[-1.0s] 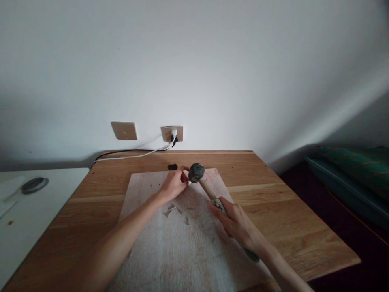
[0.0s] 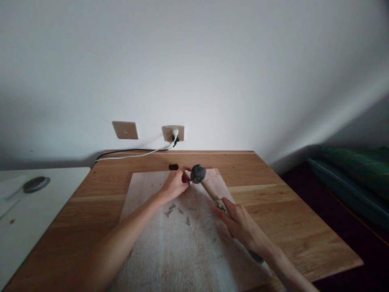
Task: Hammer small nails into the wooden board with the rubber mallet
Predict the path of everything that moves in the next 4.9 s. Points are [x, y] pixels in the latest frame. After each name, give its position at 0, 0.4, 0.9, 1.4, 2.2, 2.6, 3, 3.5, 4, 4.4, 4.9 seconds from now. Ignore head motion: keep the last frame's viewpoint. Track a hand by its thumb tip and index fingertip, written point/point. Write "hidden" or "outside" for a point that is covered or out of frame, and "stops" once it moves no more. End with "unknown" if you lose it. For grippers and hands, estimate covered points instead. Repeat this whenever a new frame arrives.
rubber mallet: [216, 200] [220, 202] [231, 221] [231, 220] [222, 210] [209, 197] [209, 197] [207, 199] [206, 199] [207, 201] [229, 220]
small metal nail: hidden hidden [200, 200] [184, 177] [184, 179] stops
left hand: [185, 183]/[192, 173] [186, 183]/[193, 174] [188, 208]/[195, 206] [181, 180]/[185, 181] [180, 181]/[185, 181] [178, 183]/[186, 174] [178, 184]/[186, 172] [178, 183]/[187, 172] [177, 183]/[186, 173] [178, 183]/[185, 171] [170, 208]/[177, 208]
right hand: [215, 208]/[222, 217] [217, 210]/[224, 221] [228, 228]/[233, 241] [229, 229]/[231, 238] [219, 216]/[228, 232] [206, 203]/[216, 215] [206, 203]/[215, 215] [204, 204]/[213, 216] [204, 206]/[212, 216] [205, 207]/[213, 218] [225, 228]/[232, 241]

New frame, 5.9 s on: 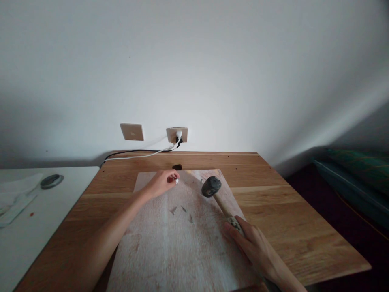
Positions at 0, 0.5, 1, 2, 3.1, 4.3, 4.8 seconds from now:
rubber mallet: [230, 218] [229, 216] [207, 195] hidden [201, 198] [216, 213] [219, 213]
left hand: [175, 181]/[178, 181] [176, 182]/[179, 183] [173, 183]/[180, 174] [172, 183]/[180, 171] [172, 183]/[180, 174] [178, 197]/[183, 190] [181, 203]/[186, 207]
right hand: [226, 223]/[233, 239] [224, 221]/[232, 236] [203, 203]/[212, 215] unknown

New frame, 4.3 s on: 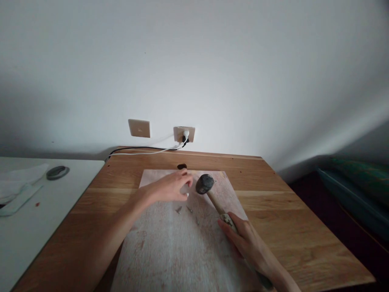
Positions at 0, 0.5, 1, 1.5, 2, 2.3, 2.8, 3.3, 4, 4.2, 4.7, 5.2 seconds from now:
rubber mallet: [223, 215] [225, 215] [225, 214] [225, 212] [202, 196] [199, 194] [200, 195] [201, 198] [200, 198] [200, 199] [201, 197] [212, 202]
small metal nail: hidden [196, 202] [178, 176] [178, 179] stops
left hand: [184, 196]/[189, 190] [188, 202]/[193, 206] [174, 180]/[178, 180] [175, 183]/[179, 183] [172, 183]/[178, 181] [173, 183]/[179, 168] [173, 183]/[179, 168] [172, 183]/[180, 167] [173, 183]/[179, 166] [173, 183]/[179, 167] [173, 183]/[179, 167] [170, 195]/[179, 193]

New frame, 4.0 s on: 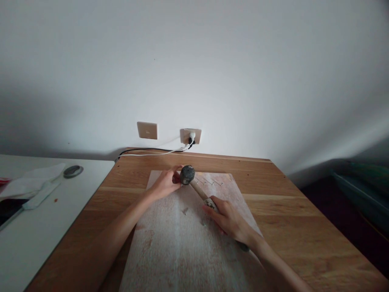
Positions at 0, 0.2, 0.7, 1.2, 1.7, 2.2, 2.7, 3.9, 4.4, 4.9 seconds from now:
rubber mallet: [206, 200] [207, 200] [207, 199] [218, 204] [220, 204] [220, 204] [220, 203] [201, 198] stops
small metal nail: [185, 211] [185, 211] [185, 211] [185, 211] [186, 210] [177, 175] [177, 180] stops
left hand: [179, 184]/[185, 168] [179, 184]/[185, 168] [179, 184]/[185, 169] [177, 196]/[185, 194] [180, 211]/[185, 215] [174, 178]/[177, 177] [175, 183]/[177, 182] [171, 184]/[179, 171] [170, 184]/[179, 171] [169, 183]/[180, 174]
right hand: [203, 206]/[211, 215] [203, 206]/[210, 215] [205, 205]/[211, 214] [216, 210]/[225, 220] [218, 208]/[225, 221] [217, 208]/[225, 221] [217, 207]/[225, 221] [198, 204]/[206, 212] stops

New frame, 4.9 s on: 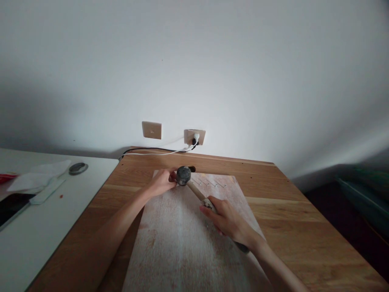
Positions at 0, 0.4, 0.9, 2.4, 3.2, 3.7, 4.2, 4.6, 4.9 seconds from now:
rubber mallet: [204, 200] [221, 210] [232, 212] [214, 202] [194, 199] [193, 202] [193, 201] [202, 208] [239, 230]
small metal nail: [205, 222] [205, 222] [211, 225] [172, 180] stops
left hand: [173, 183]/[183, 174] [179, 182]/[180, 177] [210, 229]/[211, 234] [170, 183]/[174, 179] [167, 184]/[173, 173] stops
right hand: [200, 206]/[209, 214] [216, 215]/[225, 228] [225, 216]/[232, 231] [210, 207]/[219, 220] [192, 205]/[200, 213] [191, 206]/[200, 215] [191, 207]/[198, 216] [199, 212]/[206, 223] [238, 236]/[236, 218]

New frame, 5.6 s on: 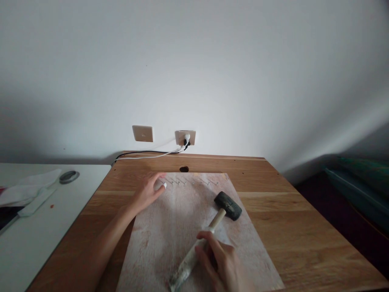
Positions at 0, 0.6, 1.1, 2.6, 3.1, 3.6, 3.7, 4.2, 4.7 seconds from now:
rubber mallet: [207, 235] [307, 214] stops
pale wooden board: [193, 229] [224, 225] [268, 218] [277, 214] [277, 214] [257, 217] [251, 219] [215, 222] [192, 224]
left hand: [163, 185]/[166, 177] [189, 187]/[188, 176] [236, 183]/[231, 175] [218, 175]/[222, 171] [222, 178]/[225, 174] [210, 179]/[213, 175] [205, 181]/[209, 176] [176, 180]/[177, 178] [158, 177]/[158, 176]
right hand: [197, 249]/[193, 242] [259, 234]/[256, 220] [308, 223]/[307, 215] [341, 253]/[345, 244] unknown

